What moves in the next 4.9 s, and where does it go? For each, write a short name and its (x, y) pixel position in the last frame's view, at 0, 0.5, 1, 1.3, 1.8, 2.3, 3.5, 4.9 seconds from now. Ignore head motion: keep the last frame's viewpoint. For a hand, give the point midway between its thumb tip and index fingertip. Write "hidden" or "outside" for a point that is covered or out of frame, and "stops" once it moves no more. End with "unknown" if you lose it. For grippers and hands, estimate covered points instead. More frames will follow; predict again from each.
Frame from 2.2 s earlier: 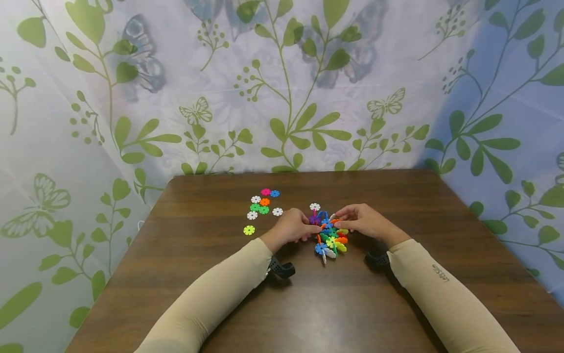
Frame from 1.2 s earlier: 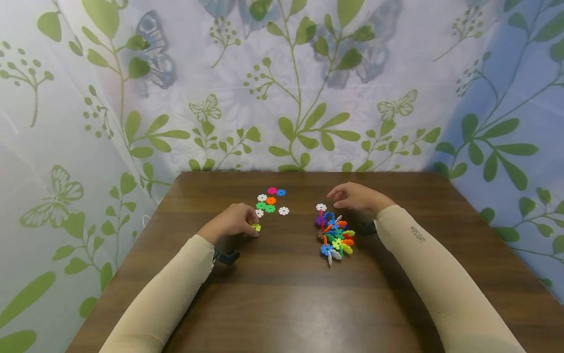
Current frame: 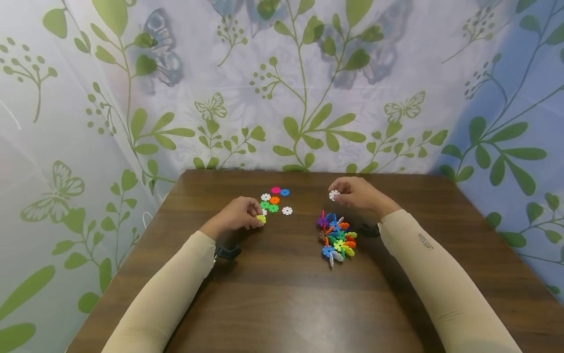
yellow flower disc: (261, 219) (294, 203) (299, 205) (301, 209) (299, 208) (307, 202) (307, 205) (310, 200)
white flower disc: (334, 195) (314, 202) (308, 206) (307, 209) (306, 213) (305, 213) (302, 212) (304, 207)
white flower disc: (264, 212) hidden hidden hidden hidden hidden (282, 214) (296, 206)
left hand: (265, 221) (297, 207) (303, 207) (304, 211) (301, 207) (270, 208) (289, 217) (302, 209)
right hand: (336, 196) (319, 200) (312, 204) (310, 206) (307, 212) (311, 213) (308, 213) (311, 205)

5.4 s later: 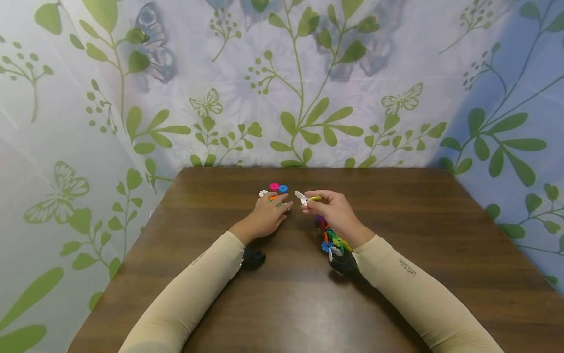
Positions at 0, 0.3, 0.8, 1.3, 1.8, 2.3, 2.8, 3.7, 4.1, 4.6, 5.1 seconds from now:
yellow flower disc: (315, 198) (313, 201) (315, 201) (316, 198) (317, 196) (309, 199) (301, 201) (301, 198) (304, 196) (302, 197) (301, 206)
white flower disc: (304, 201) (302, 203) (304, 199) (305, 197) (306, 197) (304, 209) (298, 211) (304, 207) (307, 204) (304, 206) (311, 213)
white flower disc: (299, 195) (296, 196) (299, 191) (300, 189) (299, 190) (295, 203) (290, 214) (303, 215) (309, 213) (305, 216) (312, 225)
white flower disc: (288, 207) (283, 216) (295, 202) (298, 201) (299, 204) (300, 217) (303, 221) (313, 214) (315, 214) (319, 214) (322, 213)
green flower disc: hidden hidden hidden hidden hidden hidden (267, 206) (291, 193) (294, 196) (297, 199) (298, 210)
left hand: (293, 209) (291, 219) (299, 203) (303, 203) (294, 201) (272, 206) (273, 208) (295, 194) (296, 198) (297, 200) (297, 203)

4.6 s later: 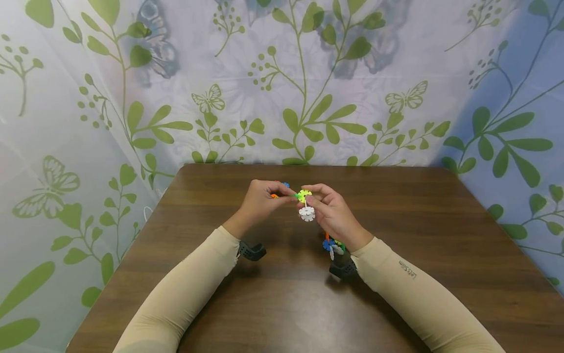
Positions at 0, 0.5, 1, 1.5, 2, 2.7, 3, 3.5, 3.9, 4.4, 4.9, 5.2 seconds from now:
multicolored interlocking disc structure: (332, 244) (332, 244) (332, 244) (338, 230) (332, 228) (329, 231) (329, 231) (329, 232) (328, 230) (328, 228) stops
yellow flower disc: (304, 195) (303, 204) (294, 195) (292, 192) (296, 198) (305, 219) (306, 219) hidden hidden hidden (313, 218) (314, 219)
white flower disc: (306, 204) (313, 211) (303, 198) (300, 199) (300, 205) hidden hidden hidden hidden hidden (309, 225) (309, 226)
white flower disc: (307, 214) (314, 223) (309, 207) (303, 206) (302, 213) (298, 232) (299, 232) (301, 233) (301, 232) (302, 232) (308, 233) (308, 234)
white flower disc: (321, 212) (325, 212) (313, 193) (307, 198) (305, 204) hidden hidden hidden hidden hidden hidden hidden
green flower disc: (299, 197) (300, 208) (292, 191) (297, 187) (302, 194) (311, 223) (313, 222) (314, 223) (314, 221) (314, 221) (319, 219) (319, 221)
left hand: (299, 198) (299, 201) (294, 198) (294, 193) (299, 198) (312, 222) (313, 222) (314, 222) (314, 221) (314, 219) (318, 217) (319, 218)
right hand: (308, 192) (307, 195) (335, 187) (361, 229) (351, 226) (337, 217) (336, 217) (336, 215) (339, 218) (335, 221) (339, 217) (339, 217)

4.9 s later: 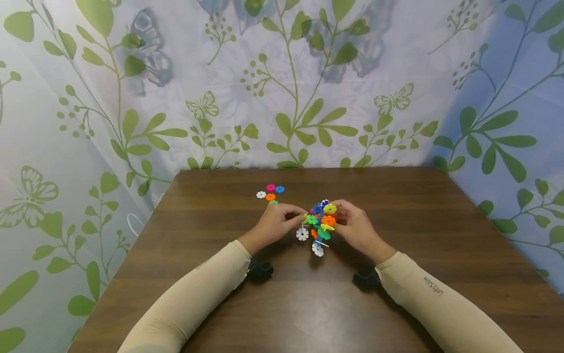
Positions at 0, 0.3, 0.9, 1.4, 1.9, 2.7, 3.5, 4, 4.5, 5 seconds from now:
multicolored interlocking disc structure: (323, 226) (323, 225) (324, 227) (331, 225) (338, 226) (341, 220) stops
yellow flower disc: (307, 219) (307, 220) (309, 220) (315, 221) (334, 216) (340, 214) stops
white flower disc: (303, 226) (303, 227) (304, 228) (312, 227) (325, 220) (331, 215) stops
white flower disc: (302, 233) (302, 235) (304, 236) (312, 233) (321, 228) (325, 226) (325, 226) (325, 226) hidden hidden
white flower disc: hidden hidden hidden (308, 224) (318, 216) (322, 214) (322, 214) (322, 214) hidden hidden
green flower disc: (312, 220) (313, 221) (314, 222) (324, 222) hidden hidden hidden hidden hidden hidden
green flower disc: (273, 202) (273, 202) (273, 202) (273, 202) (273, 202) (273, 202) (270, 207) (278, 228) (290, 199) (289, 202)
orange flower disc: (271, 197) (271, 197) (271, 197) (271, 197) (271, 197) (271, 197) (271, 197) (265, 211) (279, 197) (280, 200)
left hand: (311, 218) (312, 218) (314, 218) (313, 218) (304, 215) (270, 204) (270, 202) (273, 210) (284, 202) (287, 203)
right hand: (333, 217) (332, 217) (331, 217) (344, 216) (358, 222) (338, 200) (278, 215) (277, 230) (293, 196) (293, 199)

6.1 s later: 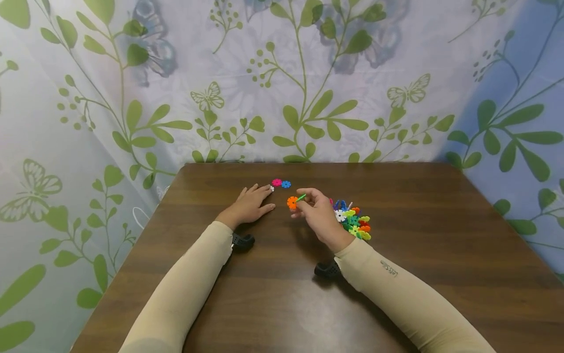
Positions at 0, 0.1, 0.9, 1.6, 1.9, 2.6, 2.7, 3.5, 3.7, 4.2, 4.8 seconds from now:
orange flower disc: (293, 203) (293, 204) (297, 196) (298, 194) (298, 196) (299, 193) (296, 196) (297, 204) (297, 204) (296, 201) (300, 197)
white flower disc: (271, 188) (270, 196) (288, 199) (290, 195) (288, 197) (290, 191) (287, 194) (287, 201) (288, 201) (289, 199) (291, 192)
left hand: (277, 198) (277, 202) (294, 202) (299, 199) (294, 195) (294, 196) (290, 198) (291, 203) (292, 204) (294, 201) (285, 190)

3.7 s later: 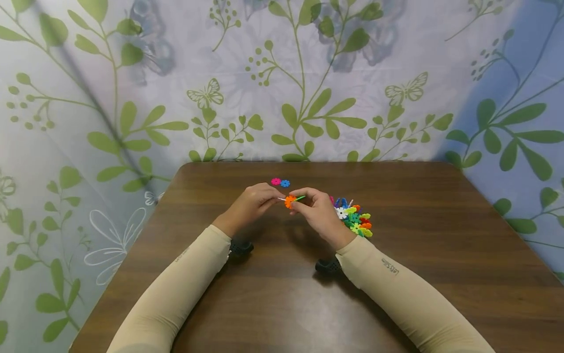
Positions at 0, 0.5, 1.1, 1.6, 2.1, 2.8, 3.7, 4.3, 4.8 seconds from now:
green flower disc: (300, 197) (300, 197) (305, 193) (305, 196) (306, 197) (305, 191) (310, 189) (287, 192) (258, 175)
orange flower disc: (290, 202) (289, 199) (293, 195) (294, 199) (295, 198) (294, 191) (300, 191) (277, 187) (260, 184)
white flower disc: (281, 199) (282, 197) (284, 190) (286, 194) (287, 193) (290, 185) (292, 187) hidden hidden
pink flower disc: (276, 181) (276, 181) (276, 181) (278, 182) (272, 196) (287, 197) (295, 201) (281, 211) (261, 193)
left hand: (286, 202) (288, 199) (280, 189) (282, 184) (279, 197) (291, 199) (290, 199) (289, 196) (262, 178)
right hand: (293, 199) (292, 197) (297, 193) (297, 196) (298, 195) (299, 189) (302, 189) (290, 196) (283, 186)

